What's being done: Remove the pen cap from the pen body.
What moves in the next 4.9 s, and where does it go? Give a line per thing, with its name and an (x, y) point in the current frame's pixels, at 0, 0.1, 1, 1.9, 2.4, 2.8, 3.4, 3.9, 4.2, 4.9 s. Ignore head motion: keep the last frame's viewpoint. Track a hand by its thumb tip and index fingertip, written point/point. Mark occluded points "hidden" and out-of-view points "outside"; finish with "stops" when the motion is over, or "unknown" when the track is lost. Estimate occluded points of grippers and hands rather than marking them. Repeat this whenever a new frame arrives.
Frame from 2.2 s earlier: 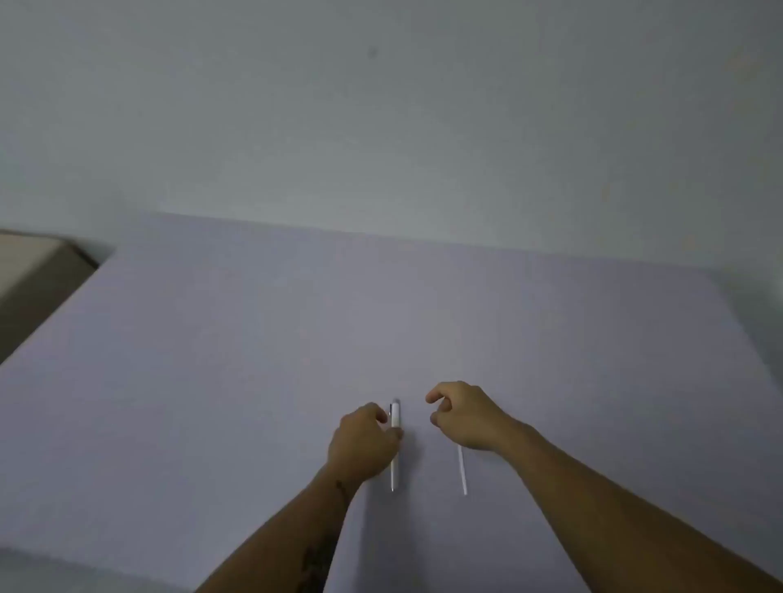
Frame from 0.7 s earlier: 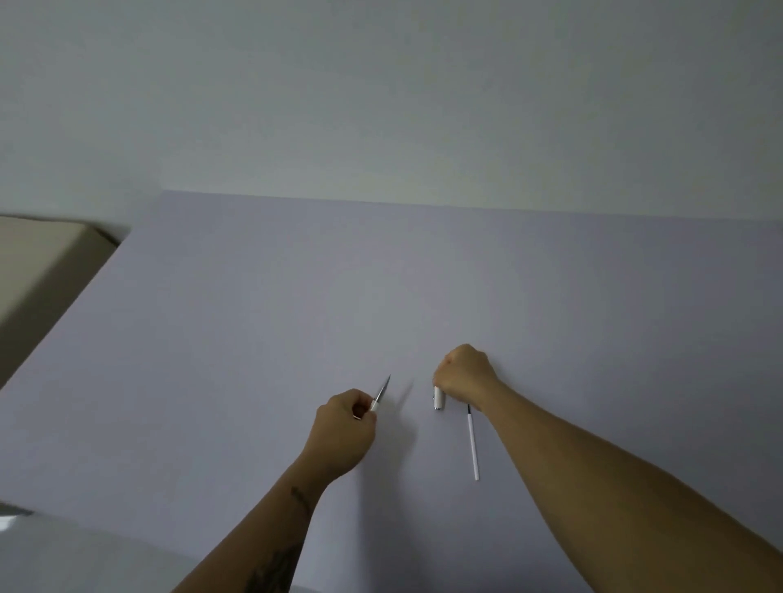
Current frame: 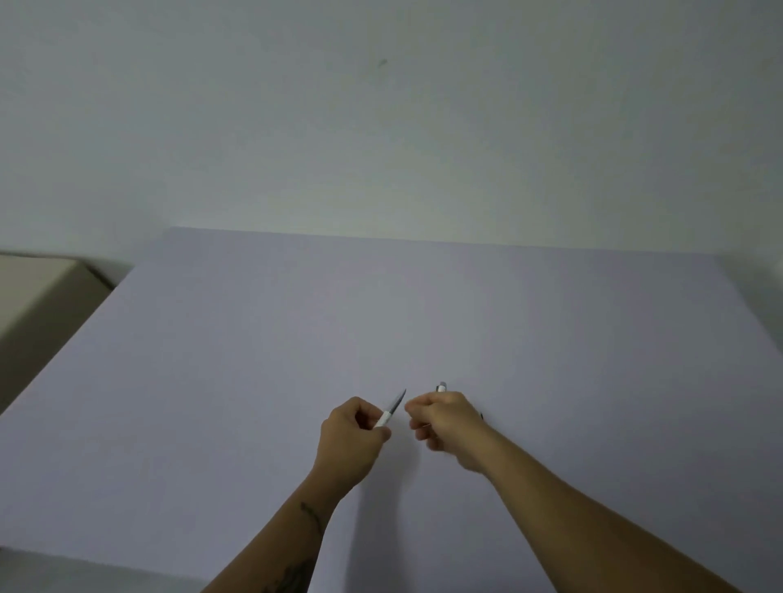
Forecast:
white pen barrel: (380, 424) (383, 420) (364, 398) (355, 402) (360, 412) (346, 439) (348, 437) (348, 435) (349, 431) (348, 438)
silver pen tip section: (398, 401) (402, 398) (386, 396) (382, 400) (384, 399) (376, 388) stops
left hand: (387, 430)/(383, 423) (388, 426)/(385, 419) (357, 392)/(368, 397) (357, 400)/(362, 400) (359, 407)/(362, 417) (355, 418)/(364, 422) (355, 415)/(365, 421) (356, 412)/(364, 418) (357, 411)/(365, 416) (358, 418)/(364, 425)
right hand: (415, 411)/(407, 414) (404, 406)/(397, 412) (389, 388)/(384, 403) (390, 400)/(384, 403) (380, 394)/(377, 402) (373, 390)/(369, 396) (376, 383)/(358, 387) (375, 383)/(358, 389) (370, 387)/(364, 393) (381, 391)/(362, 391)

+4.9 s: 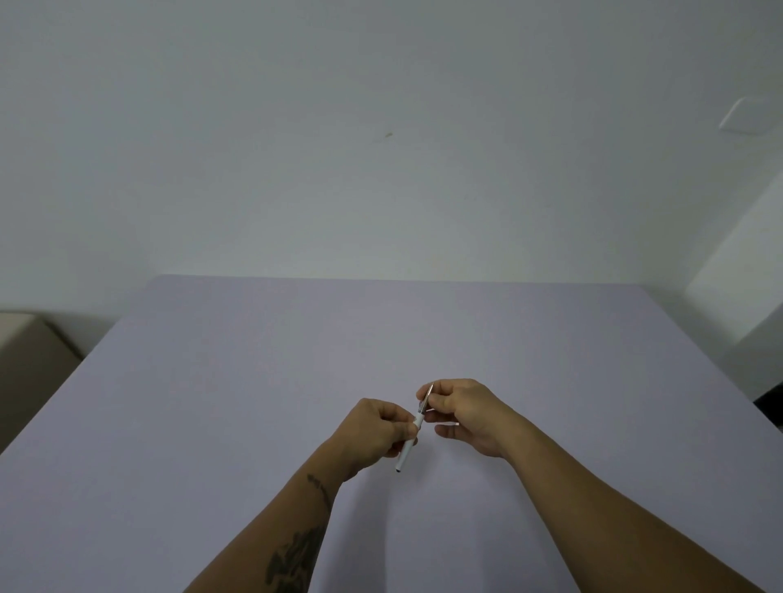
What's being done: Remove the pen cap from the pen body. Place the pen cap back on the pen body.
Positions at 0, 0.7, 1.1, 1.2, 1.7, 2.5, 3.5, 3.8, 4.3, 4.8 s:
white pen barrel: (409, 444) (407, 446) (406, 445) (405, 443) (407, 437) (411, 433) (407, 439) (421, 440) (432, 443) (405, 449)
silver pen tip section: (426, 399) (425, 400) (426, 400) (422, 399) (426, 393) (432, 391) (448, 375) (485, 381) (473, 423) hidden
clear refill with black tip: hidden hidden hidden hidden hidden hidden (429, 401) (433, 407) (434, 414) (407, 422)
left hand: (412, 426)/(418, 432) (411, 426)/(417, 433) (410, 427)/(416, 433) (410, 425)/(415, 431) (413, 418)/(418, 426) (417, 413)/(423, 421) (413, 425)/(418, 429) (423, 427)/(426, 430) (431, 430)/(434, 436) (405, 438)/(407, 443)
right hand: (431, 399)/(416, 400) (423, 403)/(414, 402) (431, 402)/(414, 402) (426, 400)/(413, 399) (432, 397)/(417, 397) (430, 388)/(425, 397) (444, 376)/(438, 381) (484, 381)/(477, 381) (476, 432)/(477, 439) (449, 417)/(447, 399)

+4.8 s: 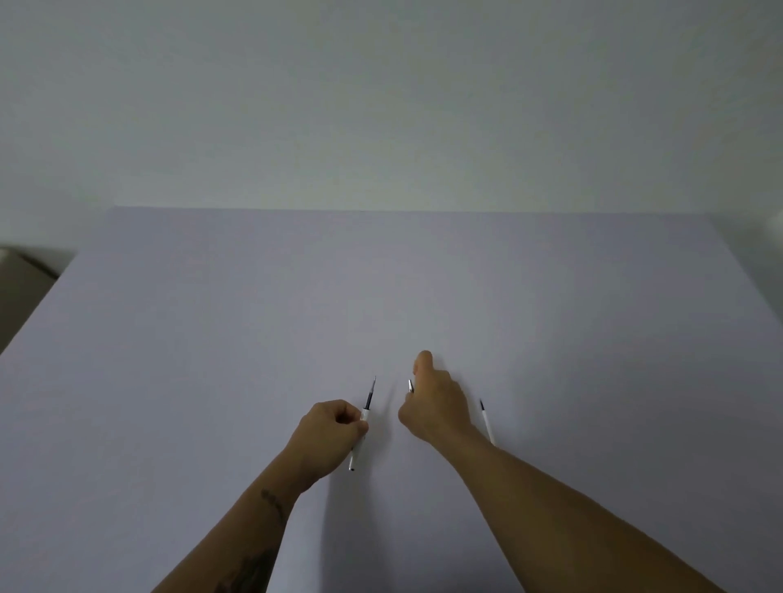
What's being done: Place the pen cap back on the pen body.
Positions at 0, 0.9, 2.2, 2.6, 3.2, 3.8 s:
white pen barrel: (358, 440) (396, 419) (411, 416) (411, 412) (382, 414) (307, 417)
clear refill with black tip: (368, 403) (426, 382) hidden (497, 441) stops
white refill with black tip: (489, 429) (489, 429) (481, 441) (446, 367) (395, 384) (314, 380)
left hand: (360, 426)/(361, 434) (402, 405)/(402, 414) (399, 436)/(412, 424) (400, 425)/(416, 420) (379, 427)/(389, 419) (308, 413)/(311, 411)
right hand: (420, 397)/(421, 375) (440, 362)/(434, 366) (478, 426)/(477, 425) (459, 358)/(450, 368) (407, 386)/(404, 399) (393, 397)/(399, 384)

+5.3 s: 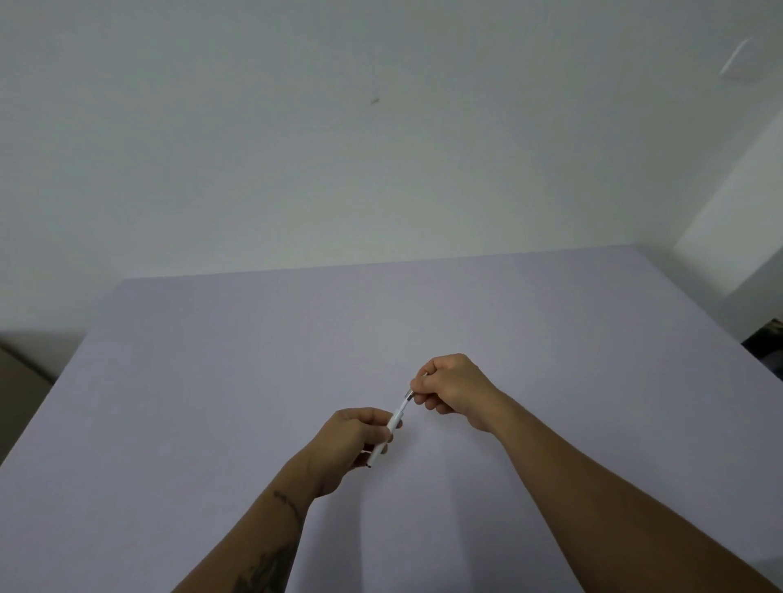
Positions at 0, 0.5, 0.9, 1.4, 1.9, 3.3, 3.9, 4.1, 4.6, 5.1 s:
white pen barrel: (384, 439) (387, 425) (385, 422) (399, 423) (393, 428) (406, 441) (406, 445) (404, 444) (412, 446) (418, 440)
left hand: (386, 437)/(404, 428) (379, 432)/(398, 427) (378, 426)/(395, 421) (391, 430)/(407, 426) (390, 428)/(408, 424) (403, 433)/(412, 431) (406, 437)/(414, 435) (401, 436)/(414, 434) (412, 441)/(421, 437) (420, 435)/(424, 430)
right hand: (417, 386)/(414, 388) (423, 390)/(422, 400) (427, 395)/(418, 392) (412, 389)/(426, 413) (425, 395)/(420, 396) (413, 390)/(405, 395) (406, 392)/(414, 403) (416, 389)/(402, 396) (420, 395)/(411, 401) (430, 391)/(414, 394)

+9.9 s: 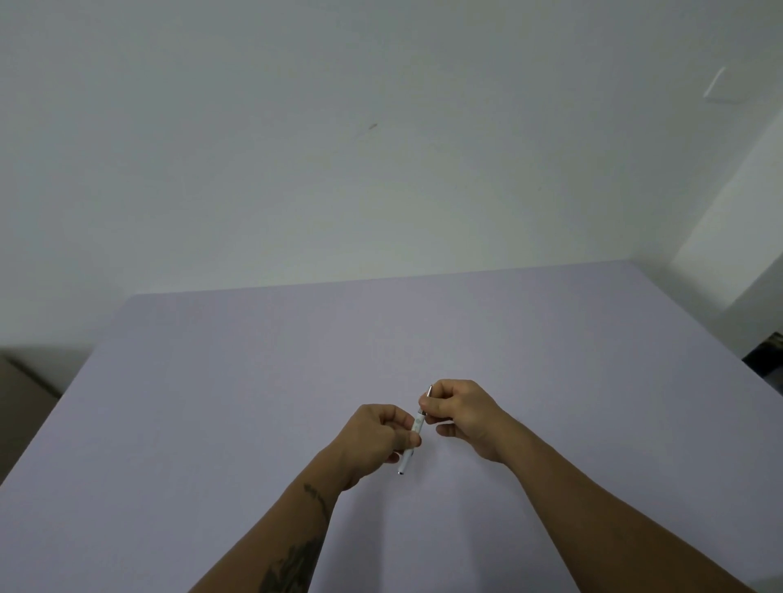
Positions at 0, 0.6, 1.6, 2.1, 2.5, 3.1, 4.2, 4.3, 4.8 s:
white pen barrel: (411, 444) (410, 443) (424, 432) (444, 425) (446, 445) (433, 430) (437, 396) (441, 395) (479, 422)
white pen cap: hidden hidden (475, 413) (475, 414) (473, 410) (450, 384) (449, 366) (455, 364) (475, 378)
silver pen tip section: (426, 400) (426, 399) (430, 391) (449, 391) (447, 410) (442, 406) hidden hidden hidden
left hand: (417, 438)/(419, 435) (414, 439)/(415, 435) (424, 428)/(431, 426) (447, 423)/(449, 420) (451, 440)/(448, 440) (437, 434)/(438, 431) (440, 398)/(437, 391) (439, 400)/(439, 395) (417, 413)/(409, 387)
right hand: (420, 403)/(422, 408) (420, 399)/(418, 407) (507, 416)/(493, 406) (480, 401)/(489, 407) (477, 402)/(473, 397) (452, 379)/(454, 369) (444, 375)/(447, 357) (449, 373)/(453, 354) (471, 394)/(471, 378)

